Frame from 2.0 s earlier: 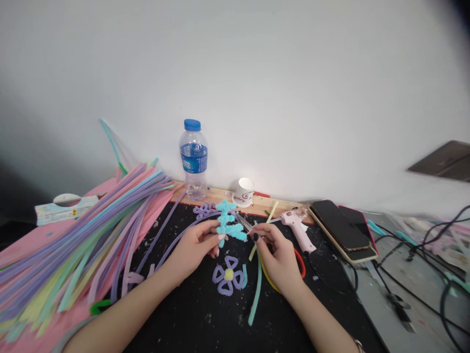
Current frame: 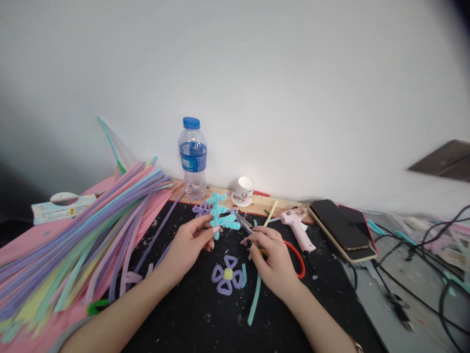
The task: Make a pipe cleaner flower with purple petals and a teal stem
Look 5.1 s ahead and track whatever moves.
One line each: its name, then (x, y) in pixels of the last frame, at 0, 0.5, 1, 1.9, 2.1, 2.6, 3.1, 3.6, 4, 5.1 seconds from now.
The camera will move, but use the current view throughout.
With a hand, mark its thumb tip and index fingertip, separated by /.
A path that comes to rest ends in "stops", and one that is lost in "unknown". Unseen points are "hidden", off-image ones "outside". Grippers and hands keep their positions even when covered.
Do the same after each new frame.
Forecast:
teal branched pipe cleaner stem: (219, 215) (232, 229) (219, 215) (219, 215) (219, 215) (219, 216) (220, 217) (228, 224) (232, 229) (234, 233)
left hand: (219, 227)/(217, 216) (230, 242)/(232, 230) (219, 226)/(218, 217) (219, 227)/(217, 216) (219, 226)/(217, 217) (219, 227)/(217, 217) (220, 228)/(217, 217) (227, 237)/(228, 225) (230, 243)/(235, 228) (233, 251)/(237, 242)

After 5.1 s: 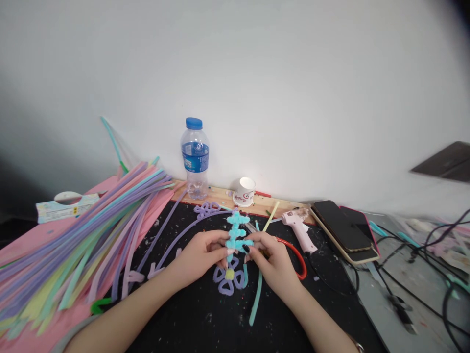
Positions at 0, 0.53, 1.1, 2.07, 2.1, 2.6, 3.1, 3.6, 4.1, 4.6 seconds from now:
teal branched pipe cleaner stem: (236, 233) (236, 233) (230, 228) (229, 228) (229, 228) (228, 225) (223, 222) (230, 227) stops
left hand: (234, 251)/(239, 242) (235, 246)/(233, 243) (232, 243)/(232, 234) (230, 235)/(232, 241) (230, 235)/(232, 241) (229, 235)/(229, 234) (227, 231)/(228, 232) (231, 237)/(232, 240) (229, 236)/(231, 233) (229, 235)/(231, 234)
right hand: (249, 247)/(245, 246) (248, 247)/(244, 243) (250, 245)/(245, 236) (251, 250)/(241, 240) (251, 250)/(241, 240) (246, 253)/(239, 244) (251, 246)/(244, 235) (248, 251)/(244, 241) (250, 246)/(247, 233) (254, 239)/(248, 233)

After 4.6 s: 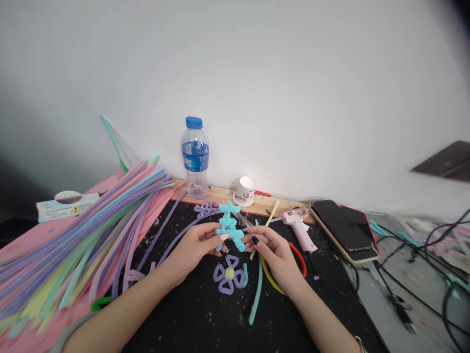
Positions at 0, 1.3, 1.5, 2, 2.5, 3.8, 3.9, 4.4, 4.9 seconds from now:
teal branched pipe cleaner stem: (229, 226) (225, 230) (224, 230) (226, 232) (228, 230) (224, 228) (223, 228) (229, 233) (220, 228)
red and yellow scissors: (275, 250) (275, 250) (274, 250) (283, 238) (274, 261) (271, 275) (271, 272) (275, 241) (279, 243)
left hand: (229, 235)/(231, 233) (223, 232)/(227, 239) (225, 231)/(225, 243) (230, 236)/(229, 245) (229, 238)/(230, 248) (233, 245)/(234, 261) (234, 244)/(233, 261) (232, 239)/(233, 237) (213, 219)/(207, 212)
right hand: (254, 239)/(248, 232) (260, 244)/(256, 241) (283, 261)/(280, 251) (285, 254)/(290, 256) (268, 272)/(272, 261) (274, 275)/(281, 283) (270, 267)/(281, 280) (282, 244)/(281, 238) (302, 235)/(309, 226)

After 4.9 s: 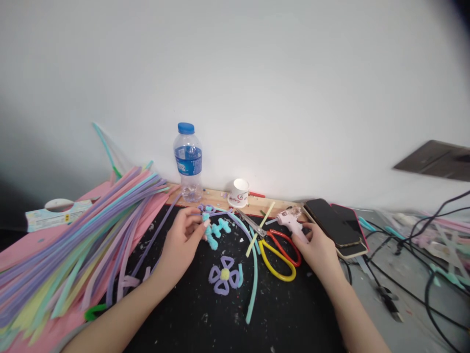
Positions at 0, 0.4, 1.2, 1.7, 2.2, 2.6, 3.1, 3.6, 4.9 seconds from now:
teal branched pipe cleaner stem: (214, 229) (212, 232) (215, 226) (223, 237) (225, 238) (225, 238) (224, 236) stops
pink hot glue gun: (293, 223) (304, 218) (297, 233) (273, 260) (272, 260) stops
left hand: (207, 221)/(201, 214) (200, 219)/(205, 213) (214, 229)/(214, 210) (223, 240)/(226, 222) (224, 242)/(227, 224) (225, 242)/(228, 224) (225, 242)/(227, 224) (224, 242)/(226, 221) (224, 238)/(227, 218)
right hand: (295, 234)/(301, 224) (303, 227)/(302, 219) (299, 243)/(285, 243) (266, 277)/(258, 279) (264, 274)/(260, 284) (264, 275)/(259, 285) (262, 275)/(254, 278) (262, 274)/(257, 285) (259, 271)/(259, 287)

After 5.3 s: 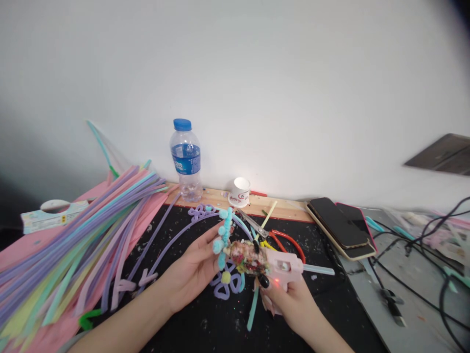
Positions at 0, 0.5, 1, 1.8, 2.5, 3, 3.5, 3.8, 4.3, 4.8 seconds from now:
teal branched pipe cleaner stem: (223, 237) (225, 237) (217, 230) (241, 268) (235, 253) (228, 240) (222, 235) (229, 243) stops
pink hot glue gun: (269, 264) (271, 263) (291, 245) (294, 227) stops
small teal pipe cleaner leaf: hidden hidden hidden (254, 252) (256, 239) (256, 244) (247, 254) stops
left hand: (224, 241)/(227, 219) (224, 242)/(227, 221) (217, 235)/(219, 216) (237, 269)/(239, 231) (230, 253)/(232, 224) (225, 243)/(226, 220) (220, 237)/(225, 233) (230, 245)/(236, 240) (235, 249)/(237, 235) (233, 252)/(230, 234)
right hand: (261, 276)/(262, 296) (261, 274)/(262, 291) (280, 255)/(275, 244) (273, 246)/(266, 243) (259, 249)/(260, 235) (259, 255)/(256, 248) (253, 266)/(252, 256) (254, 266)/(252, 259) stops

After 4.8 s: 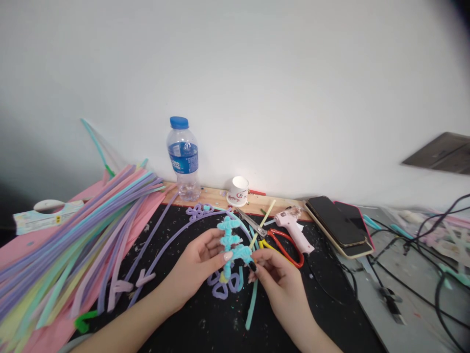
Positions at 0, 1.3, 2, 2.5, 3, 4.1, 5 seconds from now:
teal branched pipe cleaner stem: (229, 243) (238, 250) (237, 254) (235, 253) (232, 249) (216, 233) (216, 233)
small teal pipe cleaner leaf: (243, 255) (245, 272) (247, 277) (247, 274) (244, 267) (232, 242) (232, 242)
left hand: (232, 251)/(228, 233) (236, 267)/(237, 249) (237, 269)/(237, 250) (239, 270)/(237, 251) (238, 267)/(236, 247) (224, 240)/(216, 227) (224, 240)/(217, 228)
right hand: (252, 264)/(250, 260) (248, 262)/(247, 270) (248, 263)/(250, 277) (249, 262)/(249, 270) (243, 277)/(254, 267) (259, 261)/(254, 273) (261, 259)/(256, 274)

